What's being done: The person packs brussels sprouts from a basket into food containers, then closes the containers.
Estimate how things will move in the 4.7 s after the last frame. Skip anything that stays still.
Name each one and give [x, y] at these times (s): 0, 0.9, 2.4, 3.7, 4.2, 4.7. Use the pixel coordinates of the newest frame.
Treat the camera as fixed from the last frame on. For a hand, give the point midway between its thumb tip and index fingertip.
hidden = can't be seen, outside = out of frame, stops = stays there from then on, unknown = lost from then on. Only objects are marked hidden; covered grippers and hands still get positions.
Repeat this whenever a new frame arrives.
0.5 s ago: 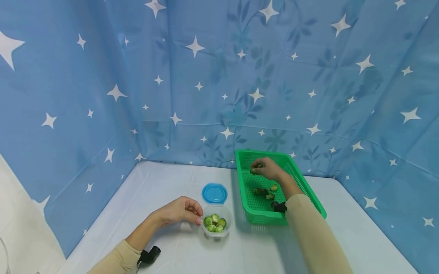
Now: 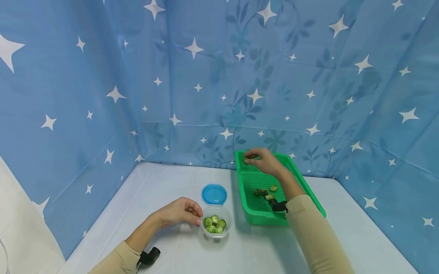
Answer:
green brussels sprout: [247, 161] [230, 167] [220, 196] [219, 215] [222, 223] [223, 225]
right hand: [247, 160] [232, 168] [223, 198] [222, 217] [224, 226] [224, 225]

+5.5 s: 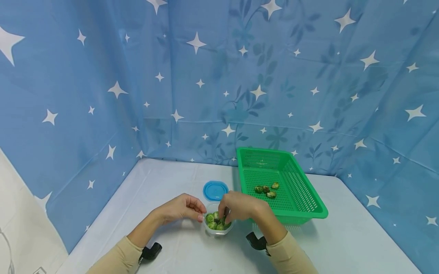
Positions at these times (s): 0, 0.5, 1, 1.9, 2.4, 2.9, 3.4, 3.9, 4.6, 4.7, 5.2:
right hand: [226, 224] [226, 221] [225, 221] [225, 222] [226, 223] [223, 222] [228, 190] [246, 169] [258, 160] [258, 159] [257, 167]

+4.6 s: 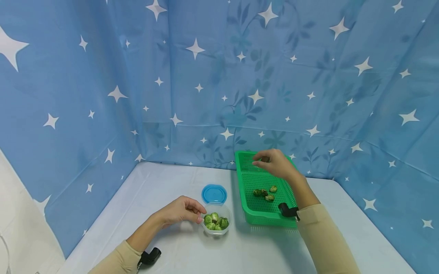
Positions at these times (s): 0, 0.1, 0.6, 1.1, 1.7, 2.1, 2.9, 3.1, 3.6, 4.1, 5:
green brussels sprout: [257, 193] [257, 193] [257, 193] [257, 193] [257, 193] [256, 192] [257, 193] [257, 190] [254, 182] [250, 176] [240, 169]
right hand: [256, 163] [256, 162] [255, 170] [256, 178] [257, 186] [258, 192] [260, 194] [259, 192] [256, 183] [252, 176] [242, 170]

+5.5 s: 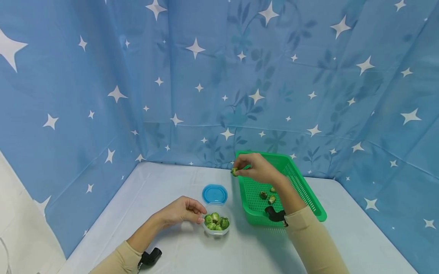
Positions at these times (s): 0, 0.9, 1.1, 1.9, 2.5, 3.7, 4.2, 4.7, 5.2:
green brussels sprout: [235, 172] [226, 186] [223, 190] [221, 197] [221, 206] [222, 214] stops
right hand: [238, 173] [229, 189] [226, 192] [224, 198] [223, 208] [222, 216] stops

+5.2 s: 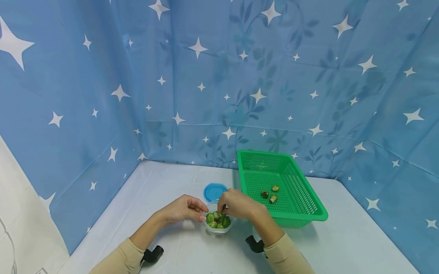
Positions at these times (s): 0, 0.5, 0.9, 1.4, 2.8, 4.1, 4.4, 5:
right hand: [223, 215] [220, 207] [237, 188] [245, 171] [267, 165] [276, 187] [276, 188] [274, 185]

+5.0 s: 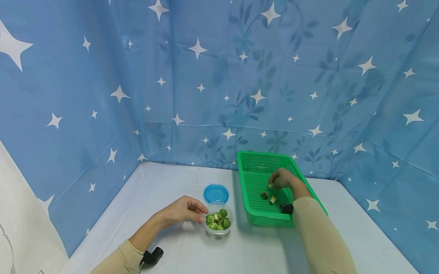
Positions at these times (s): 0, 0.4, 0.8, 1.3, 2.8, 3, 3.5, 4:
pale yellow-green brussels sprout: [272, 186] [268, 182] [261, 173] [251, 160] [228, 183] [228, 185] [225, 192] [224, 197]
right hand: [274, 186] [270, 182] [264, 173] [253, 161] [232, 184] [231, 187] [228, 192] [226, 198]

